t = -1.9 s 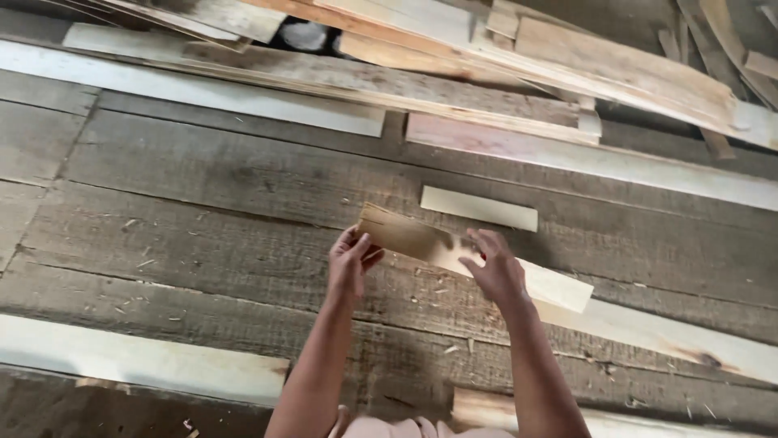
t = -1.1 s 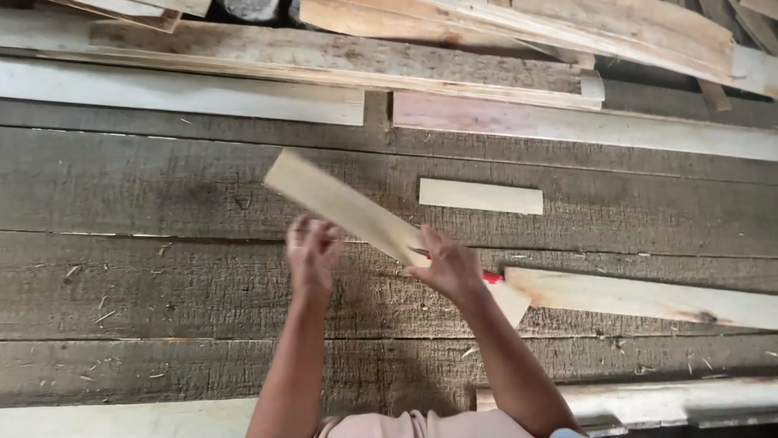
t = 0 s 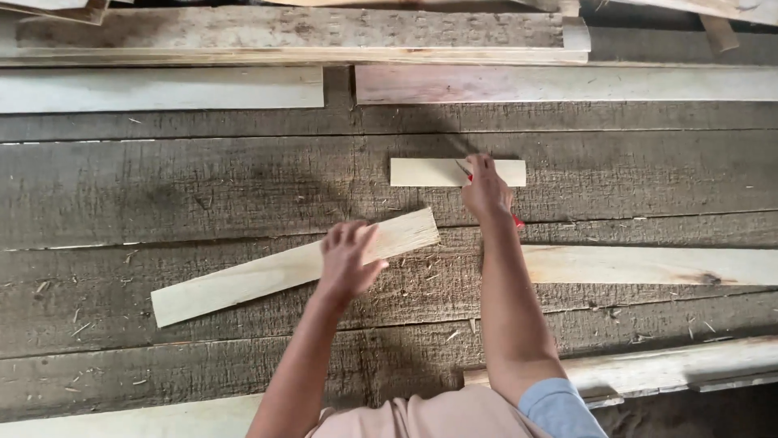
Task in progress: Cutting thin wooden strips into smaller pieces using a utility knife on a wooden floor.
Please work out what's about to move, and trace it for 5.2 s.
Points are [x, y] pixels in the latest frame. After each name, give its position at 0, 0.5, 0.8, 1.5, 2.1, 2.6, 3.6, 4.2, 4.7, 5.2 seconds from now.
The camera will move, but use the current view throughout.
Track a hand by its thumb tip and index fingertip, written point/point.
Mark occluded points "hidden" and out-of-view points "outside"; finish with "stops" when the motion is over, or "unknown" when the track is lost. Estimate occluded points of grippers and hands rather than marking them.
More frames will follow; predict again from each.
medium-length pale wooden strip: [295, 268] [240, 270] stops
short pale wooden strip: [457, 172] [441, 193] [448, 205] [409, 241] [367, 208] [366, 198] [484, 218] [454, 240] [427, 261] [458, 246]
long wooden strip with dark knot: [663, 265] [663, 265] [663, 265] [680, 252] [588, 263] [554, 270] [555, 270] [515, 265] [472, 277] [434, 282]
red utility knife: [492, 197] [486, 221] [475, 218] [529, 281] [448, 289] [412, 255] [494, 270] [476, 284] [455, 299] [475, 294]
left hand: [383, 260]/[380, 225] [383, 264]/[382, 230] [377, 263]/[376, 229] [411, 283]/[428, 241] [367, 256]/[384, 232] [378, 239]/[348, 221] [320, 272]/[333, 248] [347, 295]/[352, 256] [318, 298]/[325, 282] [417, 305]/[423, 261]
right hand: [477, 184]/[471, 158] [457, 202]/[458, 187] [449, 213]/[460, 200] [514, 277]/[497, 234] [406, 297]/[406, 247] [385, 253]/[390, 237] [478, 238]/[486, 241] [460, 259]/[472, 250] [432, 275]/[440, 259] [454, 264]/[465, 247]

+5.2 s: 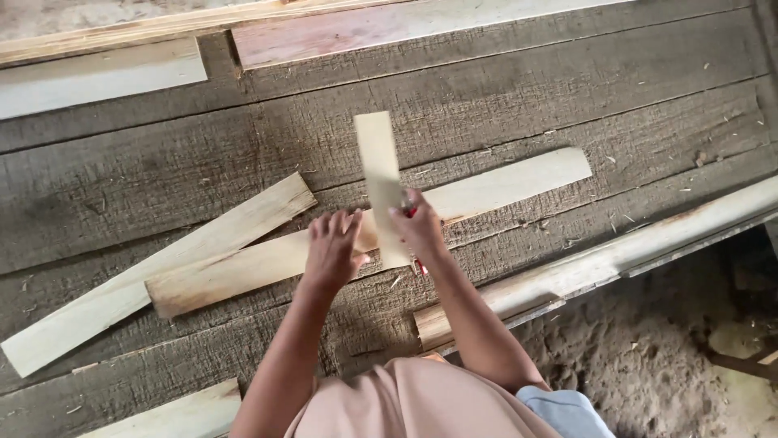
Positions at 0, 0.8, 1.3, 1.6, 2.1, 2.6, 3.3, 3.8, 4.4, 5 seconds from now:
short pale wooden strip: [384, 189] [412, 200] [404, 203] [421, 201] stops
long wooden strip with dark knot: [374, 231] [205, 262] [221, 267] [227, 267] stops
red utility knife: [413, 235] [444, 241] [462, 267] [477, 270] [479, 241] [486, 211] [455, 208] [458, 233] [475, 276] [464, 234]
left hand: [362, 258]/[359, 213] [318, 248]/[307, 208] [385, 235]/[381, 199] [411, 216]/[412, 182] [431, 213]/[412, 178] [433, 217]/[415, 177] [430, 217]/[412, 178] [421, 216]/[413, 181] [435, 212]/[413, 177] [428, 219]/[415, 180]
right hand: [387, 209]/[397, 190] [423, 218]/[434, 210] [408, 250]/[426, 211] [422, 247]/[440, 212] [441, 234]/[449, 205] [481, 165]/[479, 173] [440, 191]/[444, 192] [432, 198]/[435, 198] [448, 239]/[450, 237] [436, 198]/[439, 200]

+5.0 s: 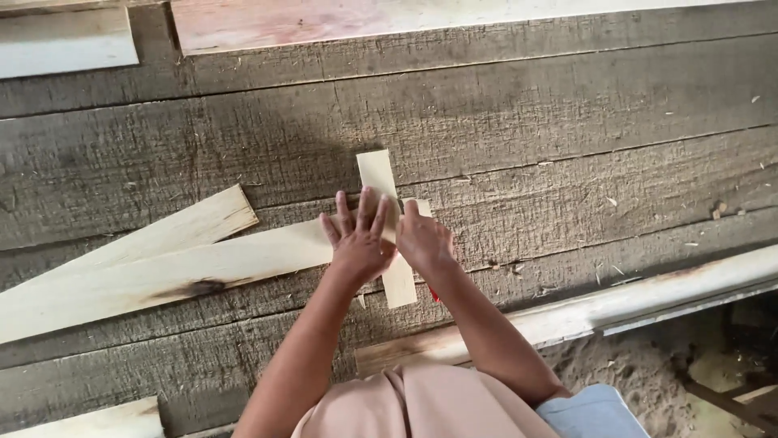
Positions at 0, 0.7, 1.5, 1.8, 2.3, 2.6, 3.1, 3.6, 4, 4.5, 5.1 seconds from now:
red utility knife: [425, 265] [426, 263] [431, 302] [434, 315] [424, 261] [425, 262] [429, 299] [443, 320] [419, 260] [425, 271] [430, 308]
right hand: [401, 220]/[405, 220] [403, 221]/[404, 217] [410, 261]/[409, 255] [411, 276]/[412, 272] [399, 220]/[405, 219] [403, 220]/[402, 219] [407, 256]/[410, 254] [415, 273]/[419, 276] [396, 218]/[401, 221] [401, 229]/[404, 227] [407, 269]/[409, 265]

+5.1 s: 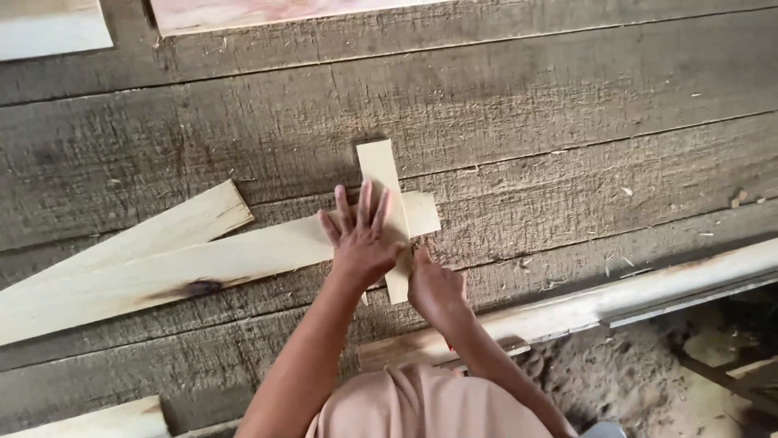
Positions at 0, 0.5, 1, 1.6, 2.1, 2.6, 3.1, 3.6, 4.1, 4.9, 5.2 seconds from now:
short pale wooden strip: [390, 220] [390, 220] [390, 220] [390, 220] [390, 220] [390, 220] [390, 220] [401, 220] [470, 174] [479, 161] [479, 161]
long wooden strip with dark knot: [147, 280] [147, 280] [147, 280] [147, 280] [147, 280] [147, 280] [147, 280] [147, 280] [120, 287] [115, 301] [134, 290]
red utility knife: [440, 316] [451, 281] [426, 262] [433, 293] [442, 326] [451, 344] [490, 263] [499, 293] stops
left hand: [404, 240]/[385, 190] [400, 247]/[385, 195] [396, 245]/[384, 196] [394, 244]/[385, 194] [405, 244]/[384, 193] [403, 248]/[376, 189] [382, 236]/[371, 201] [375, 239]/[374, 208] [368, 212]/[369, 203] [401, 226]/[383, 213] [407, 228]/[383, 219]
right hand: [417, 276]/[420, 271] [429, 235]/[431, 236] [407, 222]/[414, 222] [410, 246]/[415, 237] [416, 270]/[416, 265] [417, 269]/[422, 268] [460, 226]/[474, 215] [407, 244]/[420, 232] [474, 202]/[475, 193] [428, 218]/[424, 216] [411, 229]/[427, 233]

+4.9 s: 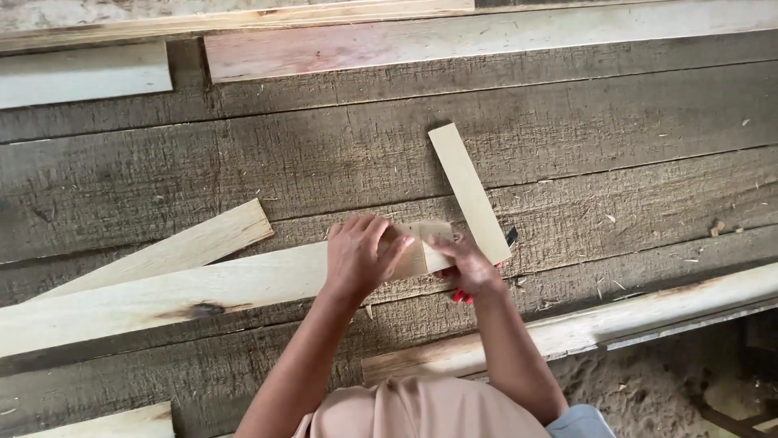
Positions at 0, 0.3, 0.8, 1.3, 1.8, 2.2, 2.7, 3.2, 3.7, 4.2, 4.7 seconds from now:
long wooden strip with dark knot: [152, 299] [168, 292] [171, 292] [177, 286] [200, 281] [200, 281] [200, 281] [200, 281] [200, 281] [200, 281] [141, 292]
red utility knife: [479, 276] [479, 276] [479, 276] [479, 276] [533, 274] [583, 262] [550, 262] [514, 251] [510, 280] [487, 283] [434, 352]
small square wooden offcut: [438, 246] [435, 245] [425, 239] [454, 207] stops
left hand: [404, 238]/[388, 227] [410, 241]/[389, 235] [404, 238]/[388, 235] [387, 236]/[392, 210] [415, 254]/[416, 219] [429, 254]/[433, 218] [424, 258]/[421, 215] [423, 262]/[420, 216] [421, 260]/[417, 218] [380, 278]/[368, 223] [336, 276]/[354, 232]
right hand: [428, 231]/[426, 233] [414, 243]/[430, 248] [415, 243]/[430, 241] [463, 257]/[479, 255] [477, 263]/[485, 248] [520, 256]/[513, 246] [476, 274]/[478, 246] [447, 264]/[446, 229] [448, 291]/[445, 257] [441, 263]/[448, 250] [420, 257]/[431, 248]

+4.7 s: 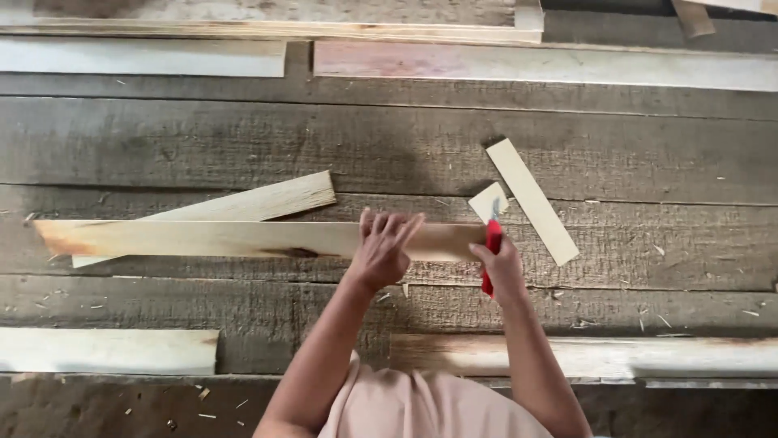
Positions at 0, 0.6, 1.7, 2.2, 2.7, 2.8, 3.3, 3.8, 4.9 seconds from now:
long wooden strip with dark knot: [252, 238] [118, 176] [124, 91] [131, 94] stops
red utility knife: [491, 247] [394, 203] [329, 100] [334, 95] [332, 90] [332, 88] [332, 91] [327, 89] [395, 158]
left hand: [398, 254]/[419, 216] [297, 212]/[315, 156] [295, 139]/[298, 103] [303, 137]/[300, 104] [307, 134]/[300, 106] [307, 133]/[299, 103] [310, 131]/[300, 106] stops
right hand: [471, 247]/[481, 242] [393, 193]/[410, 186] [336, 134]/[355, 128] [342, 129]/[357, 123] [341, 123]/[357, 118] [341, 124]/[356, 119] [342, 125]/[359, 119] [345, 108]/[366, 106] [407, 177]/[416, 179]

